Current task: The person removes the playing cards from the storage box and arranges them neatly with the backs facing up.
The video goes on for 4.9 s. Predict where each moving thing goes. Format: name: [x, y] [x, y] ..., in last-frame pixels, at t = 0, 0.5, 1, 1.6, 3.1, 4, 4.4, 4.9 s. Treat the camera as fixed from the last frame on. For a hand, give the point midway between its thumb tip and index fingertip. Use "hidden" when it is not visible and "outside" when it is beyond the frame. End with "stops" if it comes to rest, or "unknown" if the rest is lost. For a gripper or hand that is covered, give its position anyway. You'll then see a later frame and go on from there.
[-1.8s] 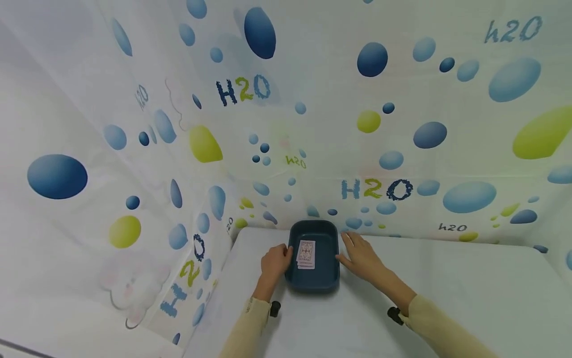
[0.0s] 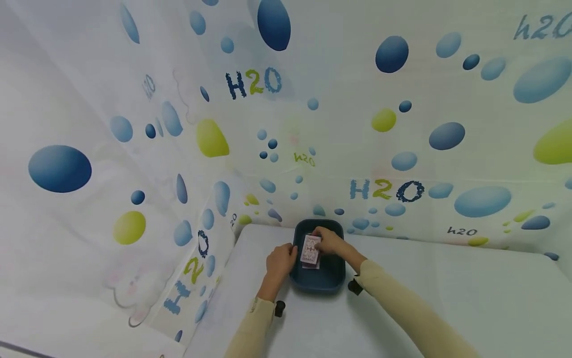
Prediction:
red-backed playing card: [311, 250] [333, 252] [366, 259] [363, 266] hidden [363, 268] stops
red-backed playing card: hidden [312, 254] [312, 254] [312, 254] [312, 254] [310, 251] [316, 252] [357, 254]
right hand: [307, 241] [328, 242] [358, 250] [354, 258] [305, 248] [306, 244] [313, 244] [352, 244]

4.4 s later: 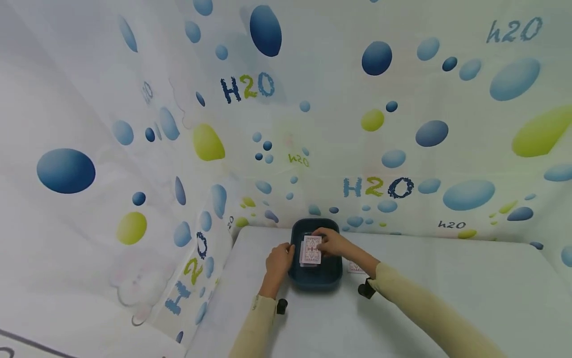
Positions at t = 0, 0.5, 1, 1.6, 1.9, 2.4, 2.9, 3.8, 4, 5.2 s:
red-backed playing card: [312, 250] [352, 250] [378, 260] stops
right hand: [309, 242] [347, 241] [369, 252] [368, 255] [368, 255] [370, 248] [355, 238] [308, 241] [304, 246] [303, 250]

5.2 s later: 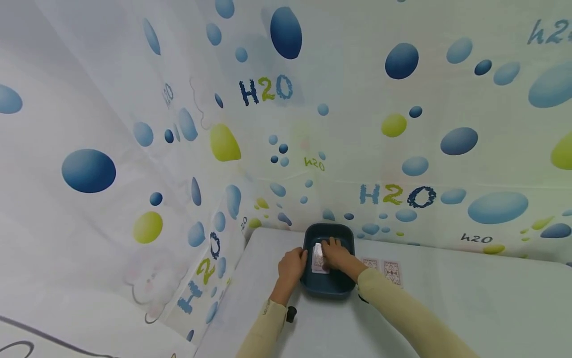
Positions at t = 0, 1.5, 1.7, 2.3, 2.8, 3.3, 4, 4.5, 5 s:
red-backed playing card: [319, 257] [386, 261] [400, 268] [414, 275] stops
right hand: [316, 255] [377, 251] [390, 258] [405, 266] [405, 266] [398, 256] [347, 239] [317, 242] [311, 249]

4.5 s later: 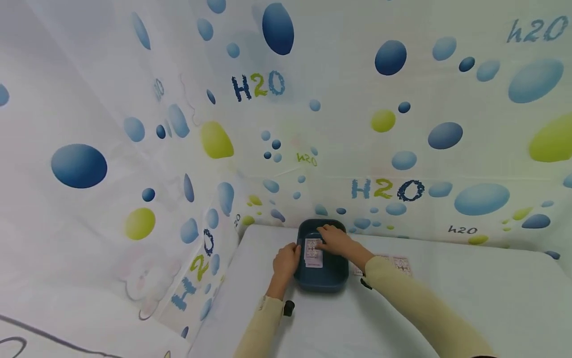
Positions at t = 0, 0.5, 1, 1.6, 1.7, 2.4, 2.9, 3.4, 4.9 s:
red-backed playing card: [312, 250] [312, 250] [313, 248] [315, 248] [317, 249] [363, 249] [403, 261] [427, 269] [425, 269]
right hand: [311, 238] [304, 245] [306, 244] [307, 240] [309, 241] [354, 240] [392, 251] [417, 260] [404, 251]

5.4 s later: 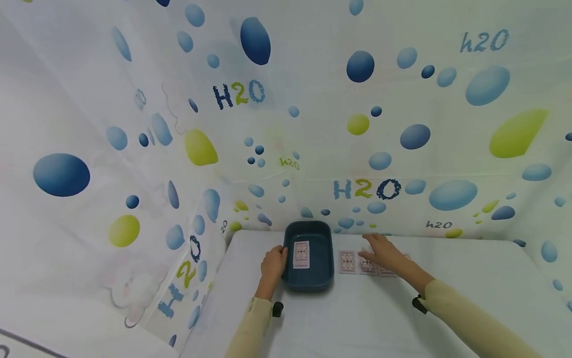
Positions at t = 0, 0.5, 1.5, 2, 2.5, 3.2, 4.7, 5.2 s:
red-backed playing card: [301, 253] [301, 253] [301, 253] [300, 250] [303, 246] [329, 246] [399, 258] [423, 263]
right hand: [354, 244] [323, 240] [293, 251] [294, 247] [298, 238] [323, 238] [392, 250] [416, 254]

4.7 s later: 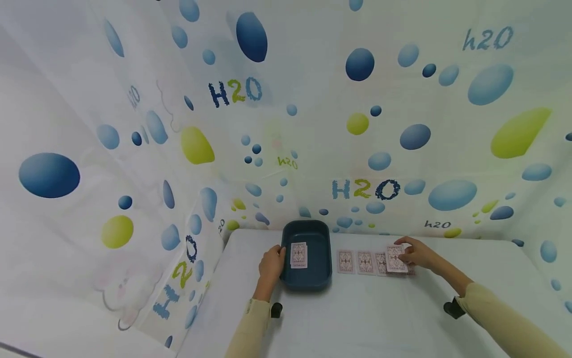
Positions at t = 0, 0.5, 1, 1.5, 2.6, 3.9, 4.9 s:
red-backed playing card: [397, 259] [421, 264] [425, 265] [425, 266] hidden [423, 267] [423, 267]
right hand: [390, 251] [414, 255] [418, 257] [419, 258] [383, 244] [302, 241] [293, 251]

